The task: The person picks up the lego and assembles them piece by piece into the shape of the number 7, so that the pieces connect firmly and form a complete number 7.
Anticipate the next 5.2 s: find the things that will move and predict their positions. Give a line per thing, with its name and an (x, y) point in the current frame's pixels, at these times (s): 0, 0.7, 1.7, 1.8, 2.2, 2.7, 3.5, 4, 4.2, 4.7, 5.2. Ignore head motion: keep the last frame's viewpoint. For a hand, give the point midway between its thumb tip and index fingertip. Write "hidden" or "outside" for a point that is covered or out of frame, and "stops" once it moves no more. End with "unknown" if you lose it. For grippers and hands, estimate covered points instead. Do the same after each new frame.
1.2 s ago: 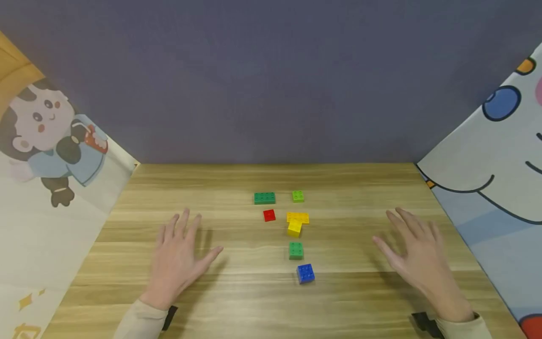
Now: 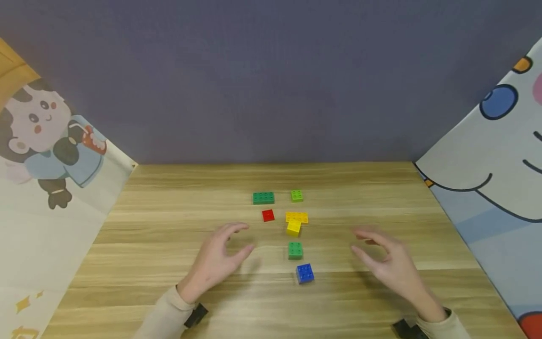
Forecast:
blue square lego brick: (305, 274) (305, 274) (305, 274) (305, 274) (305, 274) (305, 274) (310, 267) (311, 259) (311, 256) (306, 248) (300, 245)
left hand: (253, 239) (269, 248) (285, 247) (287, 247) (294, 248) stops
right hand: (356, 244) (343, 251) (313, 272) (311, 273) (308, 274) (308, 276) (313, 268) (315, 261) (316, 258) (311, 249) (304, 247)

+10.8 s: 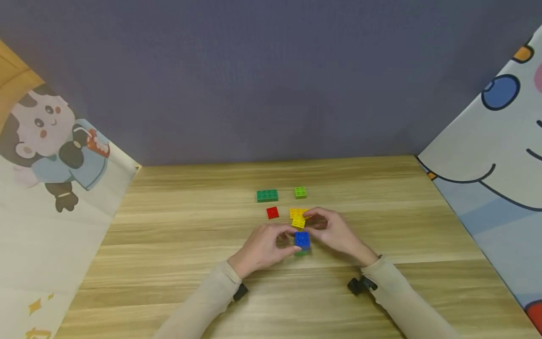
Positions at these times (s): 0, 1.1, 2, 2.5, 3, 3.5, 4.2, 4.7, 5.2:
tall yellow square lego brick: (298, 223) (298, 223) (301, 223) (302, 222) (303, 222) (305, 222) (306, 223) (308, 226) (308, 233)
right hand: (306, 226) (304, 225) (307, 224) (309, 222) (311, 221) (313, 220) (317, 220) (318, 224) (317, 231)

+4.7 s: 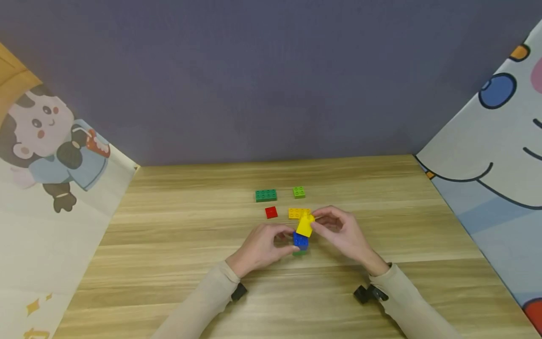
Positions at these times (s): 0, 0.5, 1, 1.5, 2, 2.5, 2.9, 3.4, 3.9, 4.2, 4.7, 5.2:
tall yellow square lego brick: (305, 225) (305, 232) stops
right hand: (315, 223) (314, 231) (311, 235) (310, 236) (309, 237) (306, 237) stops

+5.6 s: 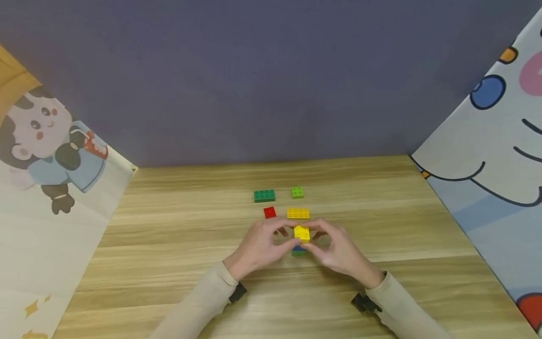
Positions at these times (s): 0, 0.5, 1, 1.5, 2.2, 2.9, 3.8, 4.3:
left hand: (303, 235) (303, 236) (303, 236) (299, 231) (300, 213) stops

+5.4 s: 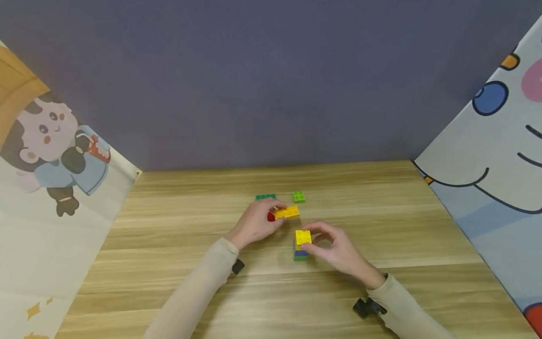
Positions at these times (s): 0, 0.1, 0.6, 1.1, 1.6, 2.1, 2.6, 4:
long yellow lego brick: (287, 213) (286, 214) (284, 215) (284, 217) (286, 220) (289, 226) (295, 234) (298, 236)
left hand: (289, 215) (288, 216) (285, 220) (284, 224) (286, 227) (291, 234) (297, 242) (299, 244)

